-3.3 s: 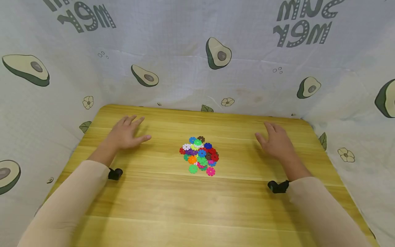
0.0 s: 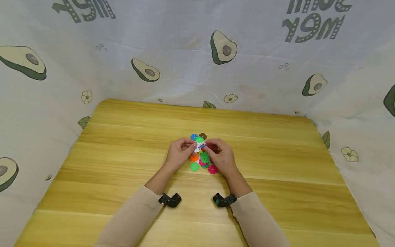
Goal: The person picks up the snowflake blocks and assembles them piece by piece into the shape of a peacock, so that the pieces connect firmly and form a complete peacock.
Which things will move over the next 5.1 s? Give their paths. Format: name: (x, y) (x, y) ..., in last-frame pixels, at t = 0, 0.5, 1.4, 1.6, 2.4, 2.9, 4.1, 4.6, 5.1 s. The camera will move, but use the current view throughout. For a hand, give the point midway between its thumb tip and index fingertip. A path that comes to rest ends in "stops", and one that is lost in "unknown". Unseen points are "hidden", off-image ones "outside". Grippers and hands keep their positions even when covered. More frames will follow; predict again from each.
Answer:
light blue snowflake block: (202, 146) (193, 140) (198, 142) hidden hidden hidden (187, 137) hidden hidden
dark blue snowflake block: (210, 144) (210, 145) (201, 145) (201, 143) (197, 139) (199, 140) (193, 134) (196, 138) (197, 138)
red snowflake block: hidden hidden hidden hidden (207, 147) (203, 144) (197, 136) (200, 140) (201, 140)
green snowflake block: (205, 158) (205, 158) (205, 158) (205, 158) (205, 158) (205, 158) (206, 153) (205, 144) (205, 146)

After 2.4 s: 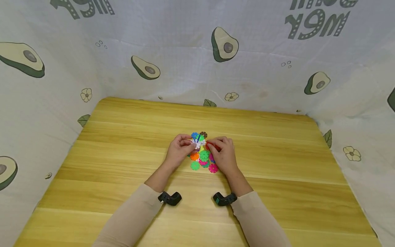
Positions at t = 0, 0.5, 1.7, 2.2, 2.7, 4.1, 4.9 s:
dark blue snowflake block: (198, 138) (200, 139) (194, 133) (196, 137) (198, 137) (190, 134) (193, 136)
red snowflake block: (208, 146) (204, 143) (198, 135) (201, 139) (202, 139) (196, 133) (199, 135)
green snowflake block: (204, 156) (204, 156) (206, 152) (205, 143) (206, 145) (201, 137) (203, 138)
green snowflake block: hidden hidden hidden (205, 155) (205, 155) (208, 153) (206, 144)
right hand: (214, 143) (211, 145) (210, 151) (213, 144) (211, 145) (214, 153) (212, 144)

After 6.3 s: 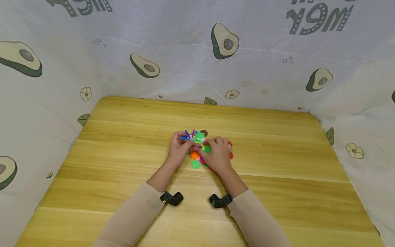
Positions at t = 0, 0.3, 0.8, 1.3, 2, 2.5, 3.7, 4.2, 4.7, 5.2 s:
light blue snowflake block: (184, 138) (186, 137) (195, 138) (195, 140) (186, 137) (189, 140) (189, 140) (183, 136) stops
dark blue snowflake block: (186, 133) (188, 134) (199, 138) (200, 139) (189, 133) hidden (192, 137) (187, 131) stops
red snowflake block: (193, 132) (194, 134) (204, 140) (204, 142) (195, 133) (198, 136) (198, 137) (192, 131) stops
green snowflake block: (199, 136) (200, 136) (205, 146) (203, 142) (200, 136) (203, 139) (203, 140) hidden hidden hidden
green snowflake block: (198, 141) (198, 141) (206, 149) (207, 149) (199, 140) (202, 143) (202, 144) (198, 136) stops
purple snowflake block: (201, 146) (204, 143) (211, 135) (209, 137) (197, 126) (202, 130) (202, 131) (194, 124) stops
yellow snowflake block: hidden hidden hidden hidden (203, 145) (211, 134) (208, 137) (203, 129) stops
yellow snowflake block: hidden hidden hidden hidden hidden hidden hidden (201, 144) (206, 138) (205, 136)
left hand: (198, 138) (199, 137) (206, 144) (206, 148) (198, 140) (203, 142) (203, 144) (196, 139) stops
right hand: (207, 148) (209, 144) (221, 134) (218, 136) (210, 147) (221, 136) (218, 139) (206, 146) (213, 139) (214, 138)

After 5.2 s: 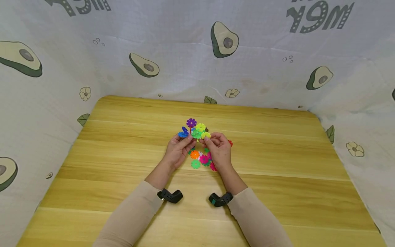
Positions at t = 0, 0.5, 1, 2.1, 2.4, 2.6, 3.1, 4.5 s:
light blue snowflake block: (183, 134) (184, 135) (185, 129) hidden hidden hidden hidden (201, 140)
dark blue snowflake block: (185, 130) (186, 130) (191, 129) (200, 137) (200, 139) (200, 139) (196, 136) (202, 147)
red snowflake block: (191, 130) (191, 130) (195, 133) (201, 144) (201, 146) (201, 146) (196, 142) (200, 151)
purple snowflake block: (191, 123) (192, 123) (201, 130) (207, 146) (207, 147) (206, 147) (201, 143) (203, 153)
yellow snowflake block: (201, 128) (202, 128) (202, 139) (198, 152) (199, 153) (199, 153) (194, 149) (193, 156)
yellow snowflake block: (206, 135) (205, 136) (196, 144) (190, 152) (189, 153) (189, 154) (185, 150) hidden
orange snowflake block: hidden hidden (213, 140) (209, 135) (207, 135) (206, 136) (202, 133) (209, 145)
green snowflake block: (209, 149) (209, 149) (209, 149) hidden hidden hidden (208, 149) (207, 136)
left hand: (197, 137) (198, 137) (194, 135) (205, 137) (205, 139) (205, 139) (199, 134) (208, 143)
right hand: (214, 137) (211, 138) (223, 139) (217, 134) (214, 135) (213, 136) (212, 149) (217, 136)

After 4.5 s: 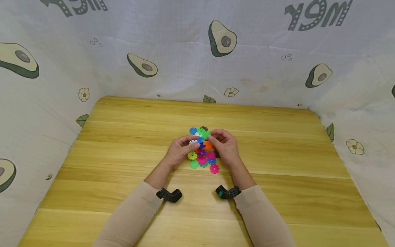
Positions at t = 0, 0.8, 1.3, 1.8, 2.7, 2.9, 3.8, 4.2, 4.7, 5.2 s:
white snowflake block: (193, 143) hidden hidden (183, 136) (184, 140) (185, 140) (182, 138) (186, 140) stops
light blue snowflake block: (200, 140) hidden hidden (182, 129) (184, 133) (185, 134) (181, 131) (186, 134) stops
dark blue snowflake block: (201, 146) (193, 136) (187, 129) (188, 130) (191, 134) stops
red snowflake block: (199, 150) (196, 144) (192, 134) hidden hidden hidden hidden hidden hidden hidden
purple snowflake block: (202, 153) (201, 147) (196, 132) (197, 133) (199, 139) (199, 140) (196, 136) (201, 141) stops
yellow snowflake block: (193, 156) (193, 152) (196, 142) (196, 143) (196, 148) (197, 149) (195, 145) (198, 151) stops
orange snowflake block: (208, 145) (203, 136) (191, 124) (191, 125) (194, 130) (194, 130) (190, 127) (196, 132) stops
green snowflake block: (206, 135) (197, 128) (183, 123) (181, 124) (184, 127) (184, 128) (180, 126) (186, 129) stops
orange snowflake block: hidden hidden (195, 155) (207, 137) (207, 138) (207, 138) (205, 135) (209, 141) stops
white snowflake block: (202, 152) (202, 152) (202, 152) (202, 152) (202, 152) (202, 152) (204, 141) (214, 134) (207, 138) (207, 137)
left hand: (207, 143) (200, 136) (191, 129) (198, 133) (202, 140) (202, 140) (200, 134) (205, 138) stops
right hand: (216, 136) (216, 134) (202, 155) (215, 136) (215, 139) (215, 139) (214, 140) (223, 131) (217, 136) (218, 135)

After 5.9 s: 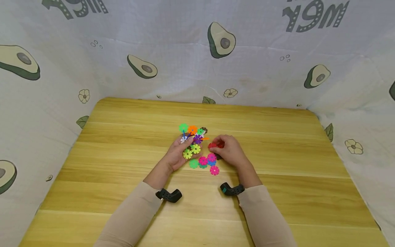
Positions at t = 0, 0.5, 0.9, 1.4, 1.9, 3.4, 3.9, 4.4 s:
white snowflake block: (184, 139) (182, 138) (182, 138) (183, 140) (183, 141) (180, 136) (182, 137) (175, 133)
light blue snowflake block: (184, 133) (182, 133) (181, 133) hidden hidden (175, 131) (178, 132) (169, 130)
purple snowflake block: (197, 139) (196, 136) (196, 135) (198, 137) (198, 139) (191, 128) (193, 129) (183, 124)
yellow snowflake block: (196, 149) (195, 146) (196, 146) (196, 147) (196, 149) (195, 136) (197, 139) (190, 132)
yellow snowflake block: (188, 154) (187, 152) (189, 153) (189, 154) (188, 155) (191, 145) (192, 148) (188, 141)
orange snowflake block: (193, 130) (190, 128) (190, 128) (191, 130) (192, 132) (181, 124) (184, 125) (174, 122)
green snowflake block: (183, 128) (181, 128) (180, 128) (181, 129) (182, 130) (172, 128) (175, 128) (166, 127)
orange snowflake block: (206, 139) (205, 135) (205, 135) (205, 135) (205, 136) (196, 124) (200, 125) hidden
white snowflake block: (203, 133) (200, 130) (200, 129) (201, 130) (202, 132) (191, 120) (195, 122) (182, 116)
red snowflake block: (213, 146) (206, 139) (206, 139) (207, 141) (207, 142) (198, 128) (200, 131) (191, 122)
pink snowflake block: (203, 161) (203, 161) (203, 161) (203, 161) (203, 161) (205, 137) (205, 138) (197, 130)
left hand: (201, 135) (198, 134) (200, 135) (202, 138) (202, 138) (194, 132) (197, 134) (189, 129)
right hand: (219, 147) (213, 142) (212, 141) (211, 142) (212, 144) (214, 138) (212, 139) (204, 142)

